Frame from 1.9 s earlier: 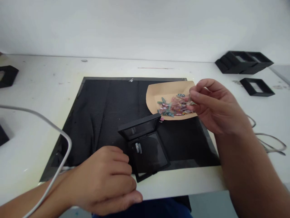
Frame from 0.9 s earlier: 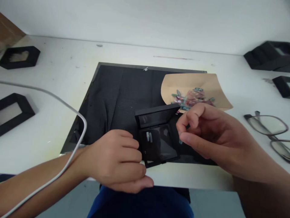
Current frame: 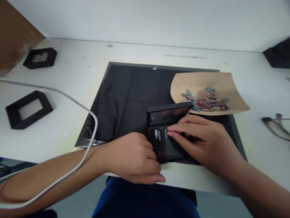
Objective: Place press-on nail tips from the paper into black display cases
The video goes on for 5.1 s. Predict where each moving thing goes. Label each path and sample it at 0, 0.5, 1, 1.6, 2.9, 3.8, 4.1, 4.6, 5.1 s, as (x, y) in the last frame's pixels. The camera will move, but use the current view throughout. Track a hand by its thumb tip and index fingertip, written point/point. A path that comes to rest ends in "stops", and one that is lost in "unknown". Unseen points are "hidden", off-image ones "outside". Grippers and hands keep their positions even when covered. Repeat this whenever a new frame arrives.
nail tip with yellow decoration: hidden hidden hidden hidden (235, 82) (255, 82) (184, 157) (169, 146) (173, 144)
pink press-on nail tip: hidden hidden hidden hidden hidden hidden (175, 161) (165, 148) (166, 150)
left hand: (164, 180)/(150, 171) (161, 172)/(170, 164) (152, 161)/(173, 170) (146, 164)/(170, 177) (149, 161)/(170, 174) (147, 159)/(171, 167) (175, 189)/(173, 151) (168, 156)/(164, 150) (165, 156)/(161, 150)
right hand: (173, 131)/(167, 132) (170, 137)/(165, 140) (223, 95)/(222, 90) (211, 92)/(207, 89) (247, 80)/(238, 80) (270, 76)/(258, 86) (192, 151)/(186, 152) (174, 143)/(174, 150) (179, 140)/(182, 146)

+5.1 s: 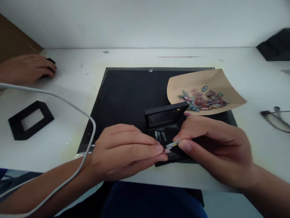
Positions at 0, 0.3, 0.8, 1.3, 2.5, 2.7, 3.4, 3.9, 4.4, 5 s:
nail tip with yellow decoration: (172, 145) (185, 139) (174, 144) (172, 134) (170, 131) (171, 131) (168, 134) stops
pink press-on nail tip: (166, 151) (165, 157) (161, 160) (159, 149) (150, 151) (148, 153) (144, 152) (138, 150) (162, 164) (166, 162)
left hand: (166, 157)/(161, 151) (162, 158)/(160, 154) (155, 156)/(159, 156) (151, 148)/(162, 146) (151, 151)/(149, 161) (152, 156)/(148, 164) (162, 168)/(155, 163) (152, 157)/(137, 156) (166, 178)/(160, 177) (166, 167)/(157, 165)
right hand: (178, 141)/(180, 146) (189, 133)/(193, 143) (178, 142)/(178, 148) (175, 132)/(175, 132) (174, 133)/(175, 136) (177, 132)/(177, 135) (173, 133)/(175, 133) (174, 138)/(174, 139) (168, 150)/(167, 144) (171, 161)/(167, 159)

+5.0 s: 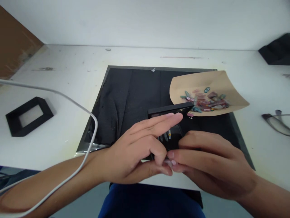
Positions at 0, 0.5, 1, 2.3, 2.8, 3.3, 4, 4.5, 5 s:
pink press-on nail tip: (169, 162) (173, 168) (168, 178) (169, 180) (167, 178) (285, 100) (278, 90) hidden hidden
left hand: (168, 167)/(159, 165) (171, 174)/(160, 166) (172, 192)/(163, 170) (174, 196)/(161, 176) (173, 197)/(152, 177) (162, 193)/(145, 177) (160, 170)/(145, 166) (151, 179)/(141, 173) (160, 176)/(147, 174)
right hand: (175, 162)/(170, 159) (180, 162)/(175, 165) (174, 171)/(171, 176) (178, 174)/(172, 178) (176, 173)/(172, 177) (196, 156)/(196, 154) (279, 90)/(289, 92) (218, 95)/(220, 88) (203, 113)/(195, 107)

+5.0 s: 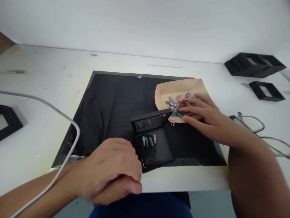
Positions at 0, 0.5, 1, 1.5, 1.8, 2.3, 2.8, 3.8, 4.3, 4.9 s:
dark green press-on nail tip: hidden hidden hidden (241, 120) (228, 126) (182, 146) (163, 142) (160, 144) (157, 147) (160, 137)
left hand: (140, 185)/(129, 184) (147, 185)/(146, 180) (148, 183)/(147, 177) (139, 172)/(135, 173) (103, 131)/(106, 132) (81, 81)/(91, 96) (93, 84)/(102, 99) (113, 94)/(106, 100) (111, 90)/(104, 96) (115, 97)/(109, 103)
right hand: (183, 117)/(177, 112) (189, 120)/(186, 120) (194, 113)/(194, 114) (257, 112)/(243, 118) (233, 120)/(231, 123) (184, 145)/(190, 145) (168, 142)/(169, 143) (167, 143)/(160, 139) (161, 148)/(159, 148) (164, 138)/(164, 136)

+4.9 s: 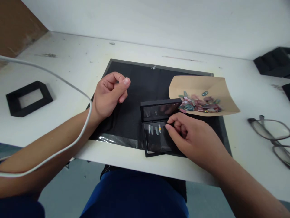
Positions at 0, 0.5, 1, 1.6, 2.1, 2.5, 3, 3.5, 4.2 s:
left hand: (130, 80)/(123, 87) (136, 81)/(127, 90) (131, 78)/(123, 89) (132, 83)/(129, 95) (121, 74)/(114, 96) (122, 81)/(117, 100) (126, 78)/(122, 90) (125, 77)/(122, 86) (126, 75)/(122, 81)
right hand: (171, 128)/(170, 126) (171, 131)/(170, 130) (170, 132)/(164, 133) (171, 130)/(161, 131) (172, 131)/(161, 131) (172, 130)/(159, 122) (222, 93)/(201, 88) (222, 94)/(190, 104) (208, 102)/(185, 113)

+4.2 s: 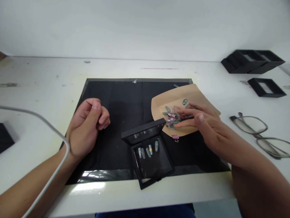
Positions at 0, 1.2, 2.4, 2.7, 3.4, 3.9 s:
grey press-on nail tip: hidden hidden hidden hidden (198, 184) (192, 187)
left hand: (102, 102)/(100, 108) (103, 103)/(100, 107) (109, 106)/(108, 113) (113, 109)/(110, 115) (119, 116)/(117, 118) (91, 106)/(99, 114)
right hand: (192, 116)/(174, 126) (179, 136)/(171, 132) (210, 175)/(214, 169) (200, 171)/(208, 184) (194, 177)/(190, 154) (190, 184)/(193, 189)

